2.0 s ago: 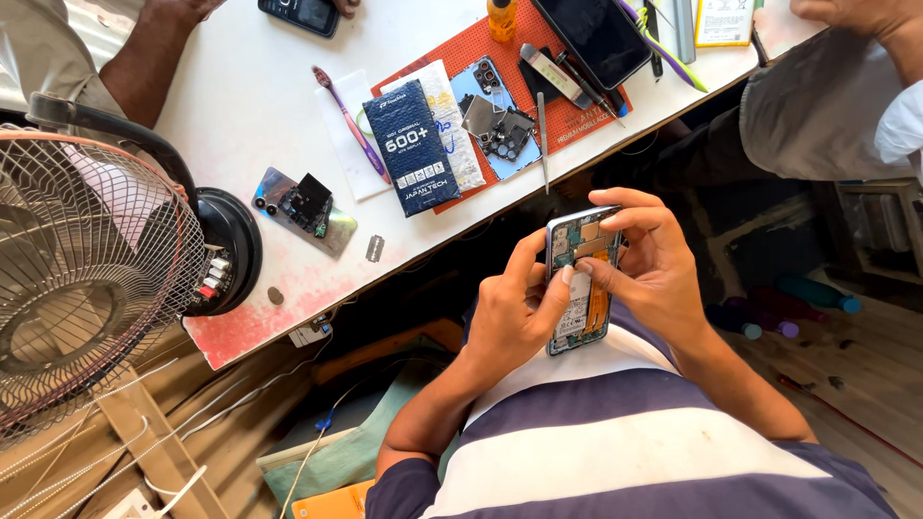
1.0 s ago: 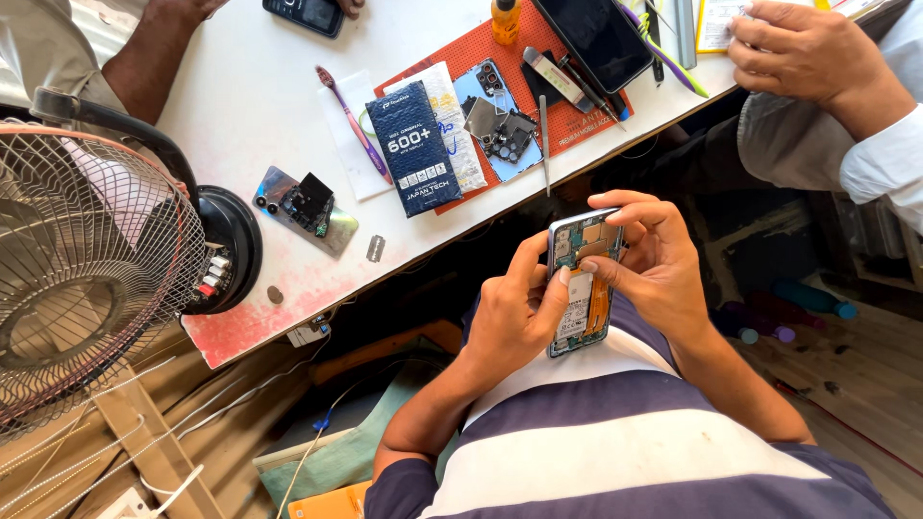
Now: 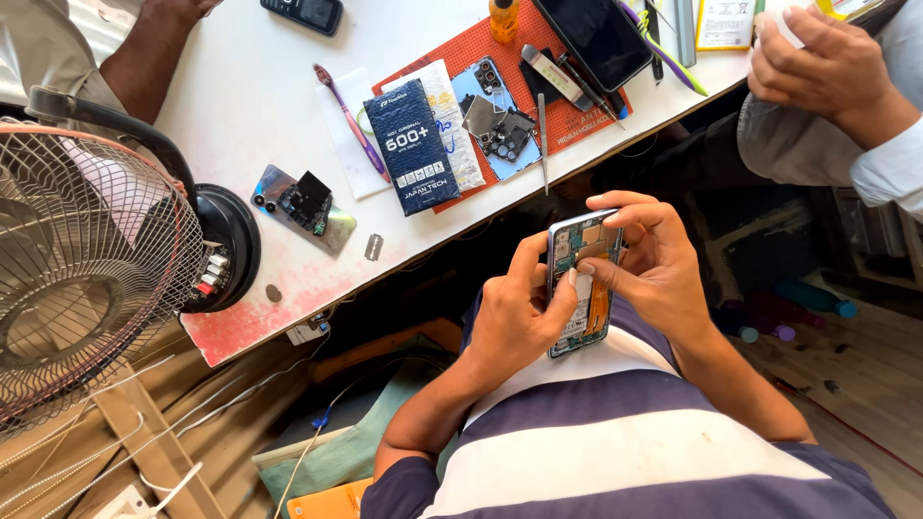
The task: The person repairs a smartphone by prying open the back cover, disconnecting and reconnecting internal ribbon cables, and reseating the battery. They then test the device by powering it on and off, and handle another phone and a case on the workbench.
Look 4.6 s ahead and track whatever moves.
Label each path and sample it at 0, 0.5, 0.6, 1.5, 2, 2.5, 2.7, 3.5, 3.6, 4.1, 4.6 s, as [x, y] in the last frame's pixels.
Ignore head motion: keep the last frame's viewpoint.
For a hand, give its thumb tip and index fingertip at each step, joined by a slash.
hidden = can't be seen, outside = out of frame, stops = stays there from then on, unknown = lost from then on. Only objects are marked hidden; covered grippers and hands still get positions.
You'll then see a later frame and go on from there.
Samsung smartphone with open back: [581, 283] [582, 283] [582, 283] [562, 274] [566, 319] [569, 333] [566, 327] [552, 295] stops
left hand: [572, 278]/[559, 234] [570, 278]/[559, 233] [571, 280]/[558, 232] [541, 261]/[534, 231] [526, 305]/[528, 285] [532, 330]/[528, 315] [532, 312]/[530, 295] [532, 287]/[538, 264] [533, 286]/[539, 263] [544, 283]/[544, 257] [547, 282]/[545, 252]
right hand: [587, 268]/[613, 224] [587, 267]/[613, 223] [587, 267]/[612, 223] [594, 274]/[603, 214] [592, 297]/[567, 268] [587, 308]/[558, 282] [569, 301]/[540, 276] [561, 294]/[513, 288] [561, 293]/[514, 286] [567, 285]/[512, 272] [569, 281]/[516, 269]

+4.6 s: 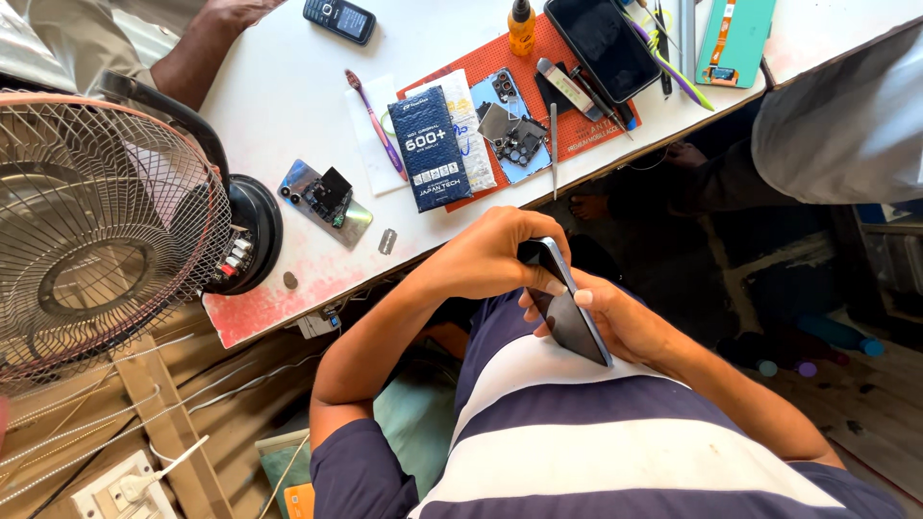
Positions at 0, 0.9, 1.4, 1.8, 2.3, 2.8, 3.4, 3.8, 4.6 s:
Samsung smartphone with open back: [565, 303] [568, 302] [569, 304] [569, 306] [570, 308] [562, 289] [579, 270] [532, 255] [321, 110]
left hand: [559, 293]/[559, 264] [562, 295]/[562, 265] [565, 296]/[565, 269] [564, 298]/[565, 270] [565, 301]/[565, 273] [559, 281]/[564, 249] [513, 242]/[581, 219] [478, 231]/[543, 207] [376, 155]/[295, 101]
right hand: [580, 295]/[528, 280] [581, 291]/[531, 282] [582, 290]/[530, 283] [583, 293]/[531, 287] [583, 294]/[533, 289] [588, 271]/[531, 280] [637, 227]/[558, 257] [632, 242]/[574, 261] [690, 283]/[675, 295]

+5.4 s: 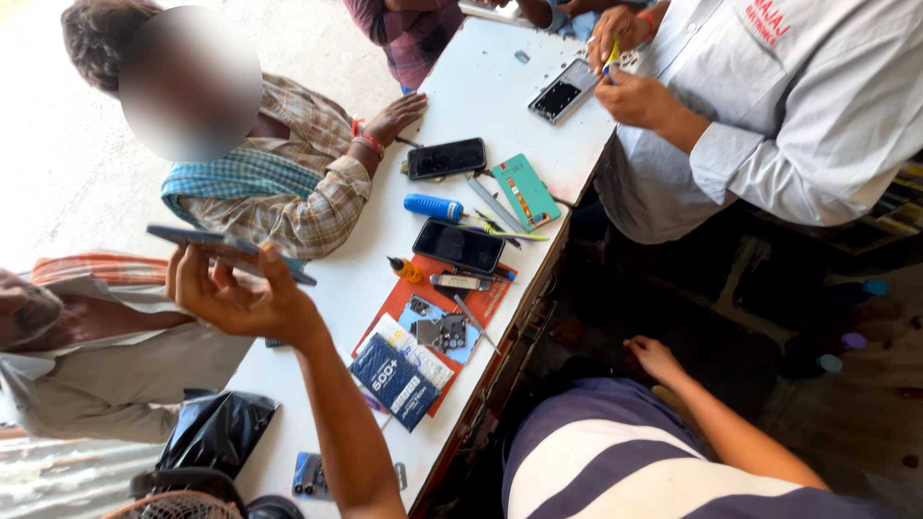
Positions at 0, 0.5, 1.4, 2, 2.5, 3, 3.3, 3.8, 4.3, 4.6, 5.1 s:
Samsung smartphone with open back: [231, 252] [222, 213] [164, 94] [192, 90] [207, 91] [236, 136] [267, 225] [357, 358] [354, 356] [361, 342] [361, 342]
light blue smartphone: [446, 159] [446, 159] [446, 159] [446, 159] [446, 159] [446, 159] [446, 159] [446, 159] [446, 159] [446, 159] [426, 148]
black phone case: [446, 159] [446, 159] [446, 159] [446, 159] [446, 159] [446, 159] [446, 159] [446, 159] [446, 159] [446, 159] [426, 148]
left hand: [263, 245]/[193, 251] [283, 207]/[181, 211] [179, 96]/[62, 80] [190, 70]/[107, 73] [211, 79]/[99, 78] [178, 136]/[193, 99] [216, 241]/[259, 192] [332, 359]/[356, 334] [338, 365]/[345, 361] [363, 378]/[354, 371] [459, 342]/[456, 332]
right hand: [616, 331]/[614, 344] [636, 356]/[636, 371] [645, 357]/[643, 372] [651, 356]/[646, 370] [651, 358]/[650, 374] [644, 343]/[641, 359] [636, 341]/[634, 356] [594, 330]/[603, 340] [580, 310]/[584, 318] [590, 276]/[591, 280] [449, 169]/[429, 127]

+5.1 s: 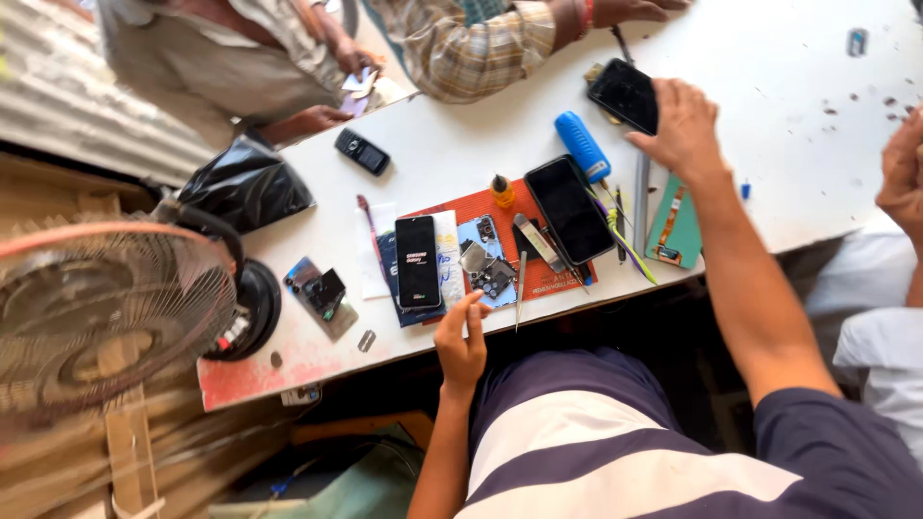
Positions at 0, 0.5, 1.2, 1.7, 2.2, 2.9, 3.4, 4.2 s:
light blue smartphone: [632, 98] [634, 89] [485, 269] [424, 283] [426, 282] [445, 288] [474, 297] [450, 294]
black phone case: [632, 98] [634, 89] [485, 269] [426, 282] [428, 282] [447, 288] [478, 293] [472, 288]
left hand: [473, 305]/[479, 293] [501, 313]/[495, 303] [507, 305]/[451, 260] [458, 293]/[401, 280] [463, 298]/[409, 279] [486, 323]/[398, 264] [491, 339]/[431, 272] [487, 329]/[433, 263]
right hand: [625, 139]/[657, 79] [652, 142]/[668, 88] [537, 296]/[555, 232] [493, 331]/[471, 294] [488, 333]/[470, 302] [513, 320]/[488, 289] [521, 275]/[499, 257] [480, 309]/[477, 258]

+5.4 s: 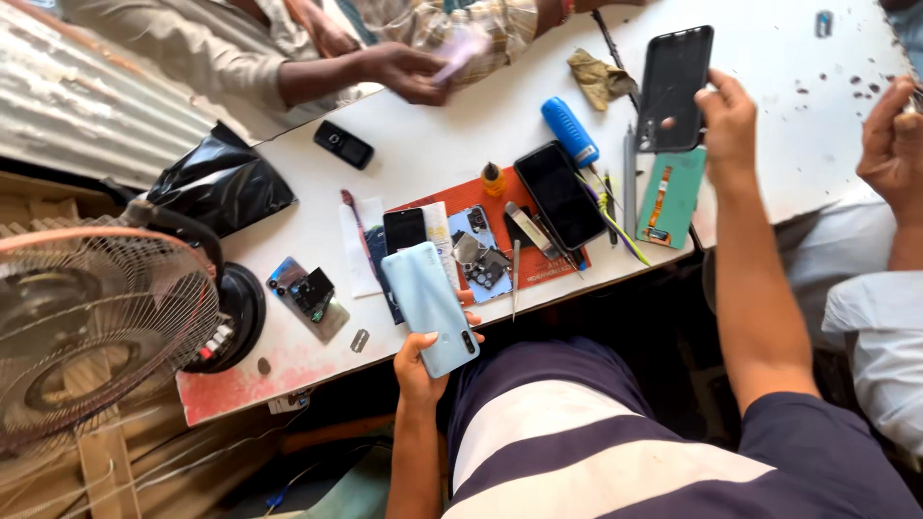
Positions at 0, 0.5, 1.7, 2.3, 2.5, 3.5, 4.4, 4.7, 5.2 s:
light blue smartphone: [430, 308] [429, 318] [455, 287] [456, 282] [455, 280] [470, 275] [466, 258] [451, 255] [445, 248]
folded banknotes: [460, 55] [460, 55] [682, 153] [663, 178] [613, 251] [595, 363] [628, 286] [625, 287] [637, 336]
wooden cash drawer: hidden hidden hidden hidden hidden [617, 310] [633, 315] [633, 315] [636, 306]
left hand: [431, 335]/[457, 290] [433, 341]/[454, 302] [451, 294]/[477, 280] [453, 288]/[479, 277] [452, 288]/[477, 274] [468, 287]/[491, 273] [462, 273]/[488, 260] [447, 267]/[474, 255] [442, 263]/[469, 248]
right hand: [698, 94]/[694, 69] [625, 71]/[624, 59] [687, 171]/[686, 154] [660, 205]/[663, 190] [634, 254]/[633, 244] [617, 374]/[616, 370] [615, 306]/[628, 295] [626, 308]/[634, 299] [659, 358]/[652, 342]

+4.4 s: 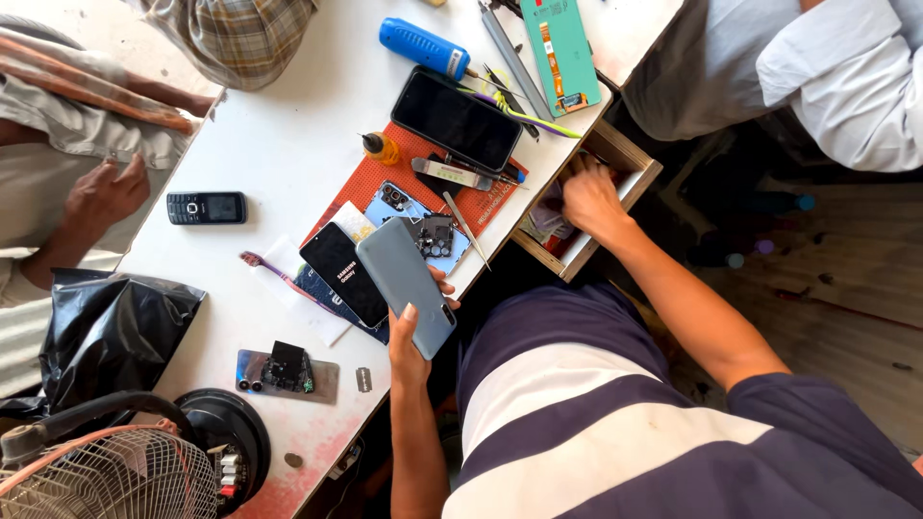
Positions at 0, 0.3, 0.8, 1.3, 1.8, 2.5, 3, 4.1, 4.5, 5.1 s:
light blue smartphone: [405, 287] [389, 293] [379, 291] [369, 348] [491, 332] [539, 361] [493, 379] [443, 286] [445, 303] [439, 310]
folded banknotes: [565, 185] [567, 193] [611, 231] [558, 234] [527, 205] [477, 283] hidden hidden hidden hidden
left hand: [411, 307]/[427, 269] [394, 311]/[411, 272] [387, 311]/[402, 271] [388, 367]/[383, 318] [497, 362]/[463, 328] [545, 372]/[507, 344] [516, 408]/[469, 372] [398, 332]/[383, 307] [398, 334]/[382, 319] [402, 341]/[384, 328]
right hand: [568, 204]/[571, 186] [577, 202]/[579, 188] [635, 228]/[619, 218] [569, 214]/[565, 211] [532, 192]/[531, 184] [488, 281]/[472, 275] [476, 237]/[464, 235] [487, 253]/[478, 247] [483, 256]/[455, 219] [480, 302]/[446, 283]

